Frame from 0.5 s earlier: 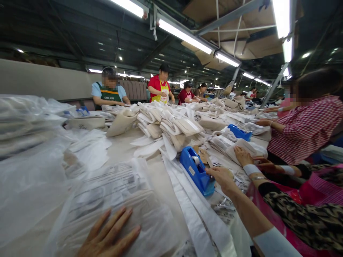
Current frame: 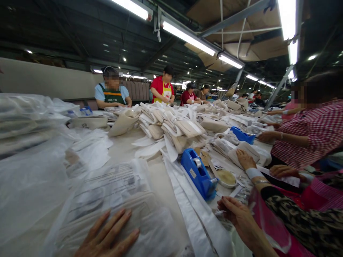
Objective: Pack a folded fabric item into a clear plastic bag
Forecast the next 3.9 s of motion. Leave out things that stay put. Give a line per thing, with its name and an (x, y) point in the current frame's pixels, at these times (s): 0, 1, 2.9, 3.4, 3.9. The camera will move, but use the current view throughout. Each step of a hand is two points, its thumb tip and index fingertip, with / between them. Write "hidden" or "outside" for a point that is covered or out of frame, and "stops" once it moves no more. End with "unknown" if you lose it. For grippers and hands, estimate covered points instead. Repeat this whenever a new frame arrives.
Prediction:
clear plastic bag with folded beige fabric: (115, 212) (114, 227) hidden hidden (108, 231)
right hand: (223, 198)/(221, 203) (145, 219)/(146, 220) (210, 173)/(210, 179) (220, 197)/(220, 202) unknown

